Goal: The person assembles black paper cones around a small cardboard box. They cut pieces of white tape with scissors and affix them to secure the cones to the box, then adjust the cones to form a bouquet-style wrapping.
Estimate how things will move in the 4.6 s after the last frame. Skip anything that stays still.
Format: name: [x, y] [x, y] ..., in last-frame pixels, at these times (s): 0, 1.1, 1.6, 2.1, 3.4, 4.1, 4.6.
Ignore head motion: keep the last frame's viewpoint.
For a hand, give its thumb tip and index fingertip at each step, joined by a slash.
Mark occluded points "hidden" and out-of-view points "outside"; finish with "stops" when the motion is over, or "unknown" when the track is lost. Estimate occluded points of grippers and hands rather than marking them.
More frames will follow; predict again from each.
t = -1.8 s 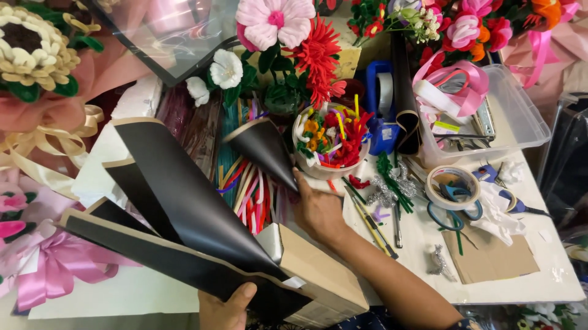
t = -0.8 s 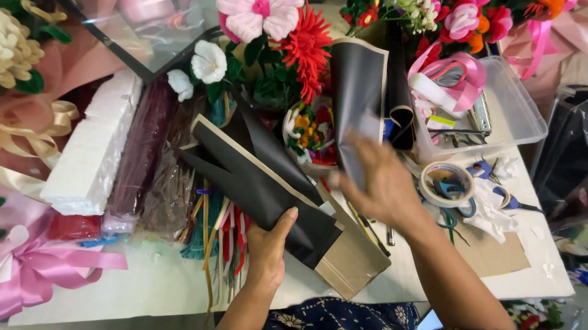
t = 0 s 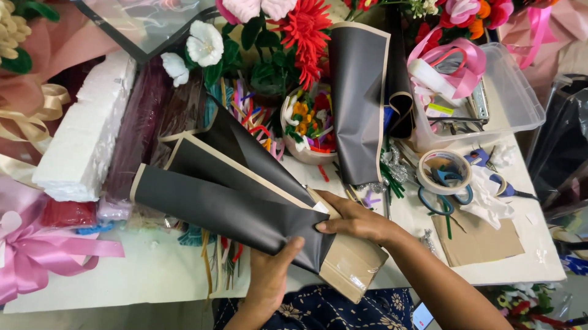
cardboard box with black paper cones: [271, 213] [271, 203] [270, 196] stops
left hand: [302, 240]/[275, 207] [307, 234]/[285, 206] [304, 230]/[276, 205] [308, 228]/[279, 203] [310, 232]/[289, 206] [312, 233]/[299, 219] [308, 231]/[294, 213]
right hand: [320, 227]/[308, 193] [336, 221]/[336, 215] [324, 235]/[323, 225] [322, 233]/[318, 225] [331, 210]/[344, 214] [330, 207]/[345, 203] [328, 207]/[333, 197]

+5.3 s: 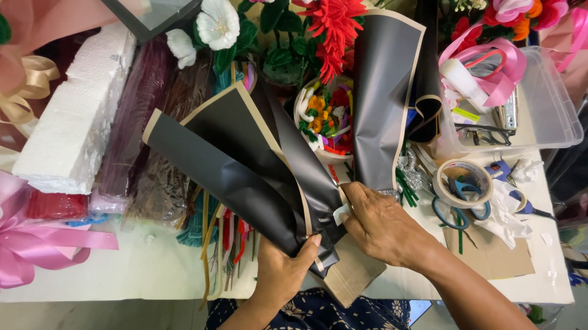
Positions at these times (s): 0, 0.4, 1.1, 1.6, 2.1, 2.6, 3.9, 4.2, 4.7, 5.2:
cardboard box with black paper cones: [280, 191] [281, 193] [280, 192] [273, 189] [269, 186] [268, 184] [261, 184] [269, 182] [271, 184] [278, 184]
black paper cone with gold trim: [384, 98] [384, 98] [384, 98] [384, 98] [384, 98] [384, 98] [384, 98] [384, 98] [382, 103] [407, 90]
left hand: [317, 239]/[301, 220] [318, 240]/[302, 219] [316, 239]/[299, 221] [320, 243]/[295, 217] [324, 246]/[305, 221] [324, 245]/[299, 222] [298, 230]/[279, 206] [300, 229]/[292, 210] [304, 233]/[291, 208] [307, 235]/[292, 209]
right hand: [342, 214]/[342, 204] [339, 214]/[349, 211] [345, 216]/[347, 213] [350, 218]/[351, 220] [352, 220]/[349, 220] [357, 220]/[356, 221] [456, 185]/[465, 192] [431, 178]/[434, 162] [386, 158]/[382, 151] [429, 170]/[422, 145]

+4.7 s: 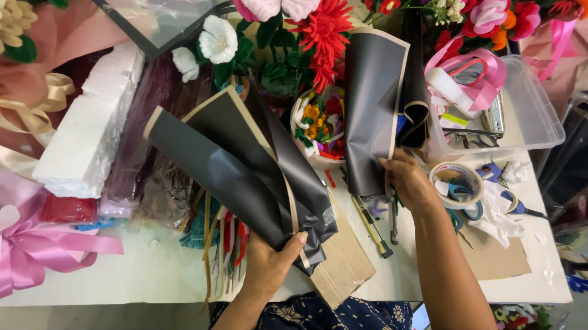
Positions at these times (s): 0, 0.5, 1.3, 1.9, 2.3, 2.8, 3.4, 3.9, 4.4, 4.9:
cardboard box with black paper cones: [271, 188] [277, 188] [275, 190] [287, 190] [286, 192] [292, 184] [333, 179] [312, 178] [308, 175] [305, 170]
black paper cone with gold trim: [374, 110] [393, 96] [368, 149] [413, 145] [411, 137] [493, 137] [554, 96] [484, 106] [469, 133] [447, 142]
left hand: [303, 234]/[290, 212] [306, 236]/[291, 212] [304, 235]/[286, 206] [311, 236]/[292, 206] [313, 240]/[292, 206] [325, 266]/[319, 245] [333, 263]/[326, 239] [333, 255]/[330, 250] [333, 252]/[333, 246] [329, 249]/[332, 240]
right hand: [381, 163]/[377, 157] [420, 171]/[411, 147] [391, 183]/[403, 154] [416, 211]/[419, 183] [418, 218]/[425, 184] [426, 226]/[416, 207] [438, 198]/[423, 201] [424, 191]/[423, 186] [416, 210]/[414, 192] [406, 211]/[405, 195]

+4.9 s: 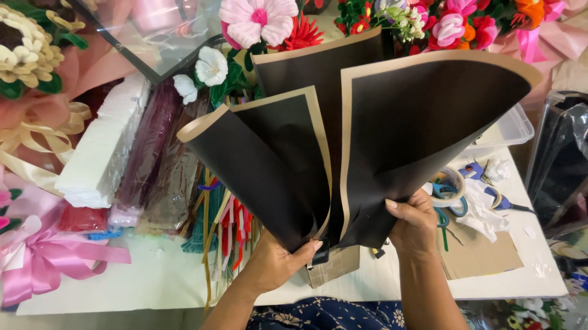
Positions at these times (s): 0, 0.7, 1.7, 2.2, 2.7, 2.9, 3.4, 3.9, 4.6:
cardboard box with black paper cones: [294, 172] [294, 172] [291, 172] [289, 168] [293, 170] [292, 170] [288, 171] [293, 174] [281, 175]
black paper cone with gold trim: [413, 138] [402, 142] [387, 147] [395, 153] [410, 165] [396, 157] [386, 149] [407, 144] [363, 161]
left hand: [319, 243]/[322, 236] [320, 243]/[319, 249] [320, 243]/[311, 212] [316, 239]/[313, 229] [307, 221]/[296, 196] [304, 218]/[294, 193] [295, 220]/[293, 207] [286, 219]/[285, 222] [285, 223]/[285, 227]
right hand: [389, 205]/[387, 191] [384, 208]/[382, 194] [376, 205]/[377, 190] [370, 210]/[374, 198] [373, 202]/[375, 193] [367, 199]/[369, 191] [355, 203]/[358, 197] [362, 202]/[359, 190] [351, 206]/[348, 205]

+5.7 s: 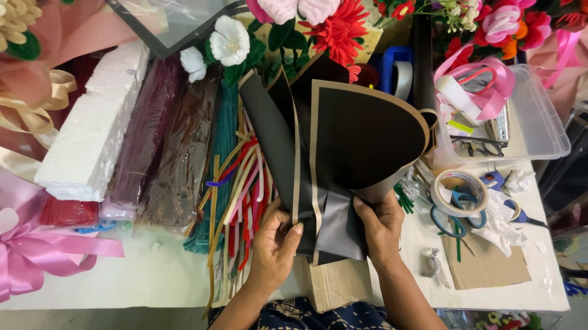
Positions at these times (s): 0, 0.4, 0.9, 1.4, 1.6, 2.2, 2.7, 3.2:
cardboard box with black paper cones: [296, 170] [311, 175] [310, 177] [298, 180] [300, 188] [359, 195] [363, 195] [340, 196]
black paper cone with gold trim: [360, 158] [434, 151] [434, 154] [419, 153] [450, 159] [518, 193] [524, 168] [536, 180]
left hand: [300, 226]/[298, 230] [301, 227]/[298, 231] [308, 227]/[303, 219] [316, 233]/[304, 206] [322, 247]/[310, 215] [337, 290]/[280, 228] [348, 256]/[339, 220] [336, 253]/[330, 234]
right hand: [360, 200]/[363, 191] [385, 203]/[373, 200] [384, 203]/[381, 197] [379, 213]/[376, 202] [397, 223]/[398, 202] [461, 234]/[451, 214] [457, 222]/[448, 208] [464, 246]/[431, 212]

